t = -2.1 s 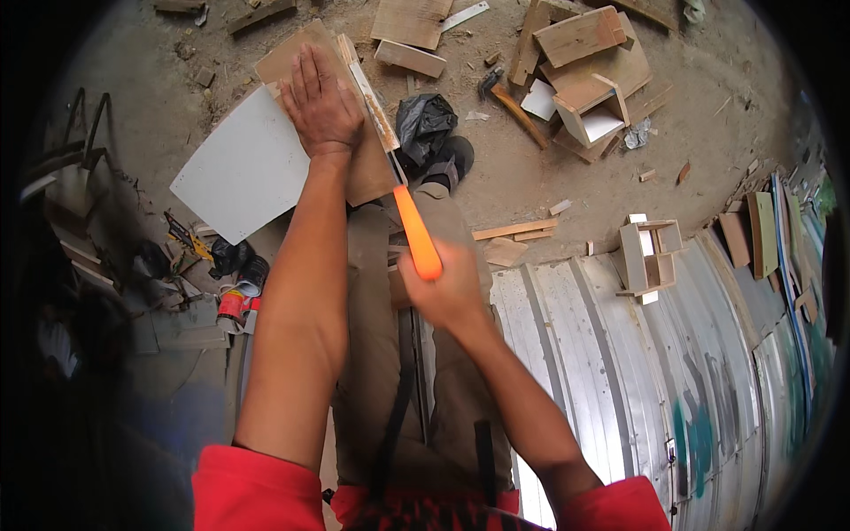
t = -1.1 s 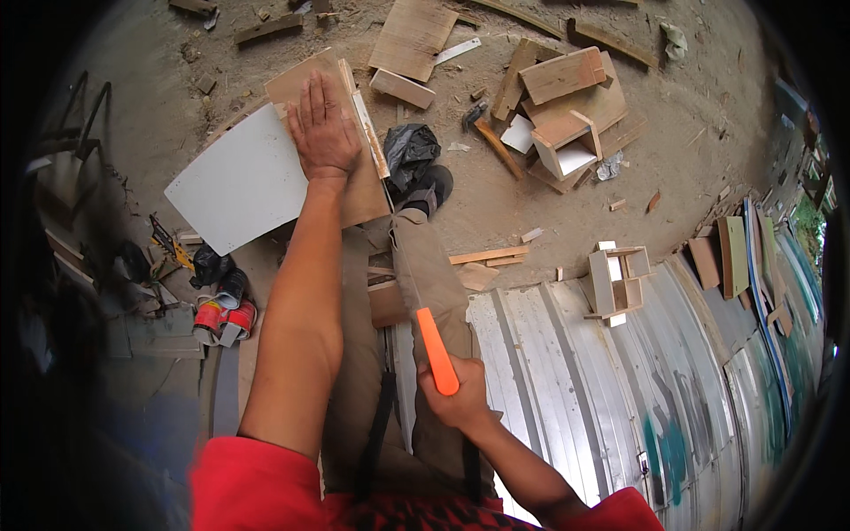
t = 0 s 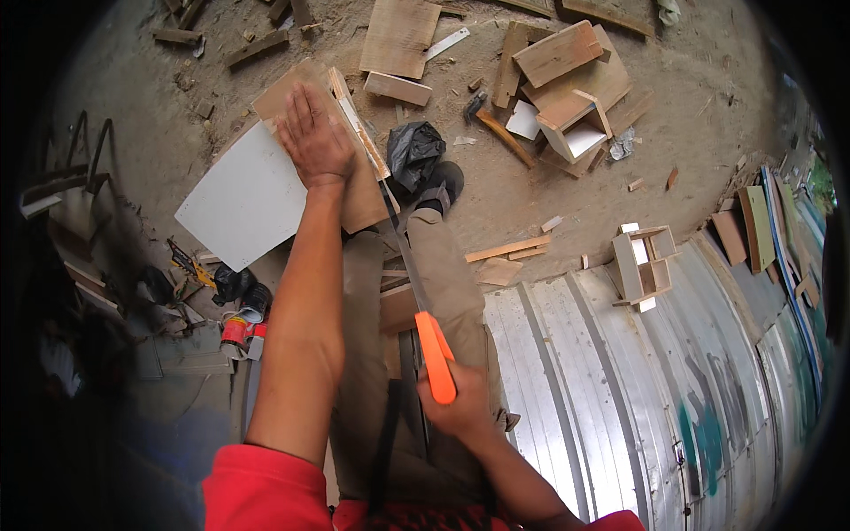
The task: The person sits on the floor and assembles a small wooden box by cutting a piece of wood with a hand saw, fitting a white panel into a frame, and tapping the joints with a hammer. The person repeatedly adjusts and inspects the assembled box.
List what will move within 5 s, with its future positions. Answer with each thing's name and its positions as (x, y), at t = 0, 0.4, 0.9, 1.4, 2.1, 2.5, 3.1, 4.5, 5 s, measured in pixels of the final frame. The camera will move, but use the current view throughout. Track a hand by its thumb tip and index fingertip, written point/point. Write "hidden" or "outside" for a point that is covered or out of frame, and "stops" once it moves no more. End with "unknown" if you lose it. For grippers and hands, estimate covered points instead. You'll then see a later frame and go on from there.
hand saw with orange handle: (416, 289) (420, 311) (425, 315) (423, 325) (375, 191) (374, 188) (391, 238) (381, 206) (387, 218)
right hand: (420, 373)/(425, 374) (427, 401)/(431, 401) (422, 387)/(431, 391) (428, 407)/(434, 407) (375, 256)/(388, 262) (366, 252)/(380, 262) (393, 319)/(404, 322) (382, 265)/(387, 268) (387, 286)/(393, 290)

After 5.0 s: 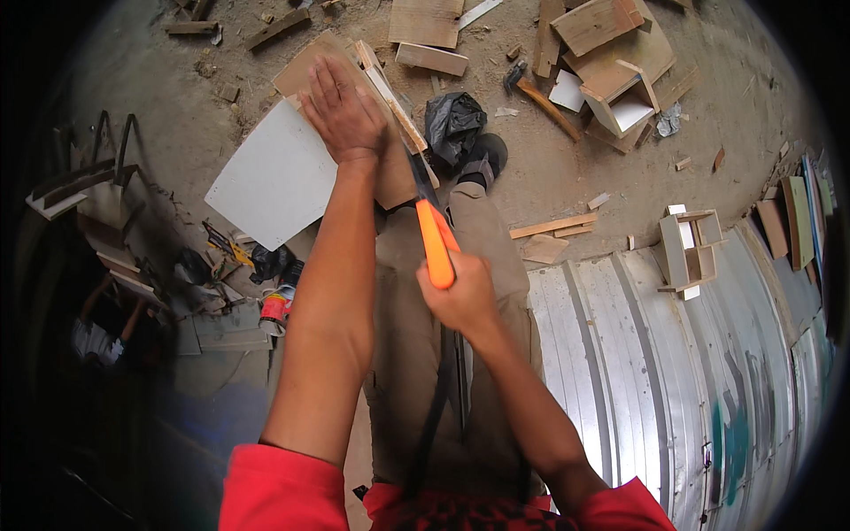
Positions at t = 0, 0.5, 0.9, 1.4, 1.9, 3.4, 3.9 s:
hand saw with orange handle: (424, 194) (434, 220) (413, 172) (432, 206) (437, 222) (424, 183) (490, 175)
long brown plywood board: (351, 122) (350, 123) (350, 123) (356, 121) (354, 123) (356, 115) (372, 126)
right hand: (424, 267)/(431, 271) (436, 297)/(444, 299) (414, 235)/(421, 240) (437, 280)/(441, 282) (441, 296)/(446, 301) (422, 255)/(436, 258) (477, 261)/(481, 258)

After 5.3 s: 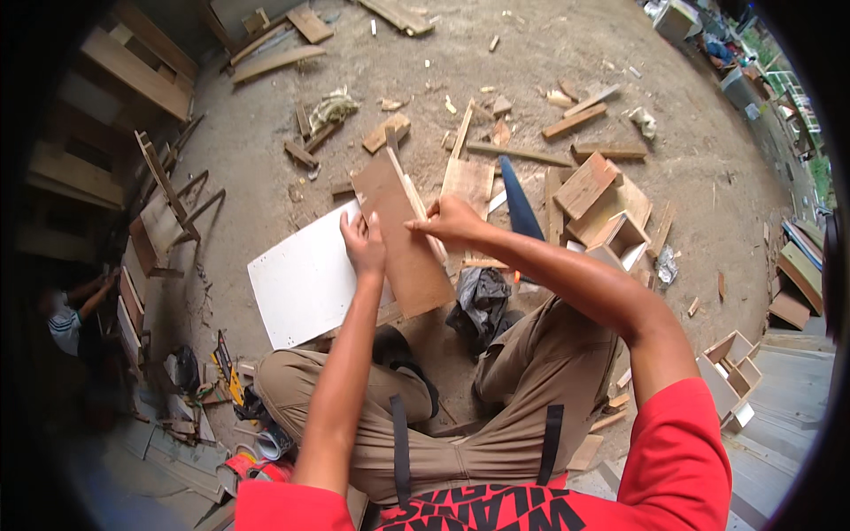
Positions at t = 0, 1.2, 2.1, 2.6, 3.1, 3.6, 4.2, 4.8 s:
long brown plywood board: (401, 234) (334, 261) (301, 305) stops
small white panel: (417, 206) (419, 256) (447, 255) (399, 230) (412, 232) (403, 226) (399, 234) (398, 222)
small open wooden box: (619, 243) (619, 243) (619, 243) (619, 243) (619, 243) (619, 243) (617, 243) (607, 212)
left hand: (373, 210)/(349, 207) (344, 241)/(305, 227) (431, 245)/(439, 241) (361, 230)/(380, 224) (379, 224)/(378, 223) (388, 238)/(356, 224) (413, 253)/(375, 237) (438, 237)/(377, 226)
right hand: (407, 230)/(438, 234) (413, 262)/(415, 246) (495, 180)/(475, 179) (419, 230)/(418, 221) (432, 224)/(430, 214) (449, 238)/(458, 238) (588, 235)/(614, 236) (585, 216)/(598, 209)

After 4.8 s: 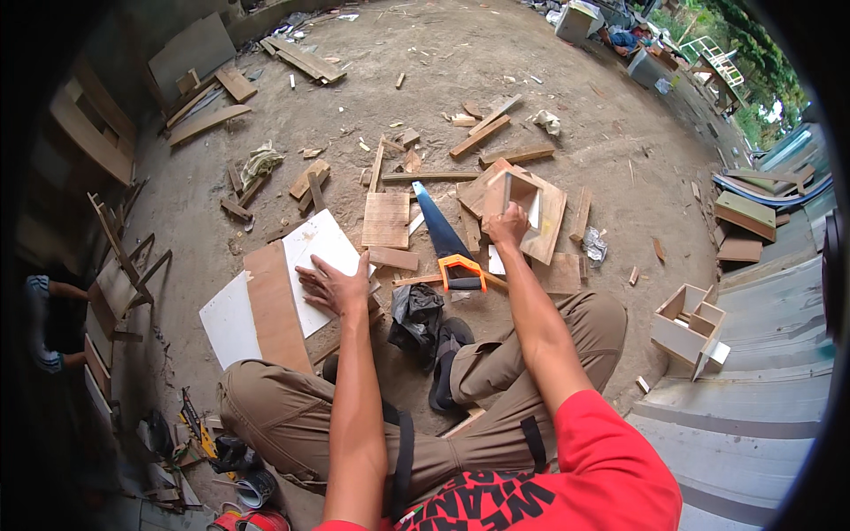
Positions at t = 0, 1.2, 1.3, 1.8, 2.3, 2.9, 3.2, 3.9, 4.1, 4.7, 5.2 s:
small white panel: (323, 252) (264, 289) (273, 286) (314, 264) (310, 278) (308, 277) (306, 276) (301, 278) (300, 280) (292, 286) (295, 285)
small open wooden box: (514, 206) (279, 303) (278, 304) (266, 305) (284, 290) (284, 288) (277, 288) (283, 282) (291, 276) (300, 272) (292, 275)
left hand: (360, 259)/(306, 259) (288, 289)/(238, 284) (297, 285)/(248, 283) (276, 267)/(256, 272) (255, 286)/(257, 280) (261, 282)/(256, 277) (283, 274)/(255, 273) (271, 281)/(252, 277) (267, 282)/(249, 276) (258, 287)/(244, 278) (253, 293)/(245, 276)
right hand: (495, 215)/(507, 206) (313, 314)/(304, 292) (315, 301)/(304, 279) (340, 264)/(337, 262) (341, 273)/(337, 262) (338, 275)/(338, 260) (338, 272)/(337, 254) (321, 321)/(332, 255) (317, 324)/(342, 258) (309, 334)/(332, 260) (316, 334)/(332, 265)

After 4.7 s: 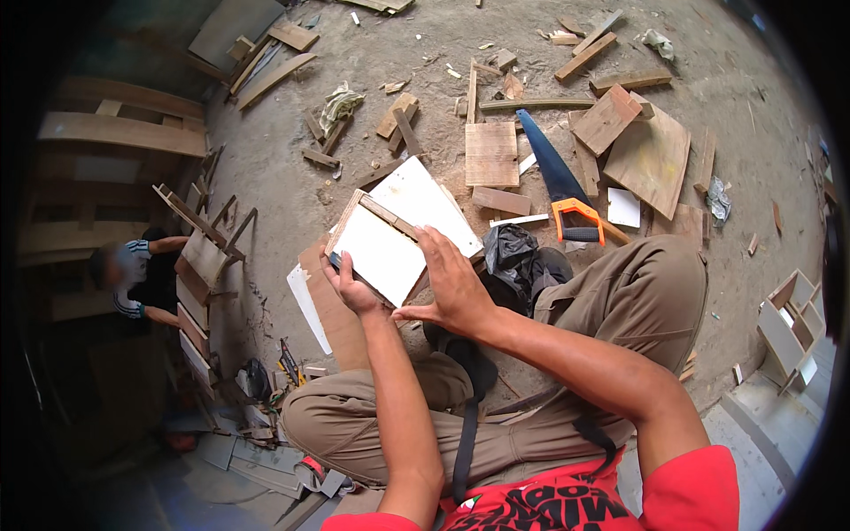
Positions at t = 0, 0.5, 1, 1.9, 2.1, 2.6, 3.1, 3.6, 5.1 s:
small white panel: (380, 254) (384, 250) (393, 241) (395, 239) (395, 238) (394, 240) (393, 241) (376, 244) (401, 193)
left hand: (343, 253)/(328, 242) (338, 260)/(329, 241) (342, 255)/(336, 234) (361, 240)/(338, 232) (361, 238)/(339, 230) (351, 243)/(337, 231) (351, 241)/(336, 232) (333, 247)/(329, 235) (323, 231)/(334, 223)
right hand: (398, 312)/(422, 227) (408, 307)/(423, 231) (415, 295)/(428, 225) (418, 294)/(426, 225) (420, 293)/(428, 225) (423, 294)/(419, 227) (421, 302)/(420, 228) (408, 293)/(407, 215) (433, 216)/(433, 193)

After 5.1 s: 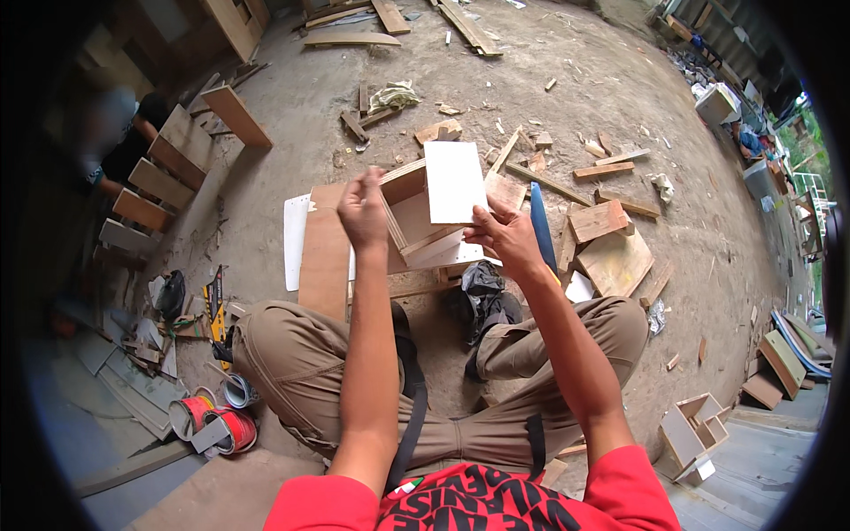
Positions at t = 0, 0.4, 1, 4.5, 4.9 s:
small white panel: (456, 182) (422, 214) (419, 216) (435, 229) (429, 212)
left hand: (376, 173)/(383, 174) (382, 194)/(368, 189) (380, 199)/(367, 186) (364, 207)/(377, 192) (363, 218)/(383, 197)
right hand: (477, 209)/(474, 197) (450, 233)/(451, 218) (453, 230)/(450, 220) (467, 238)/(471, 229) (461, 221)/(462, 212)

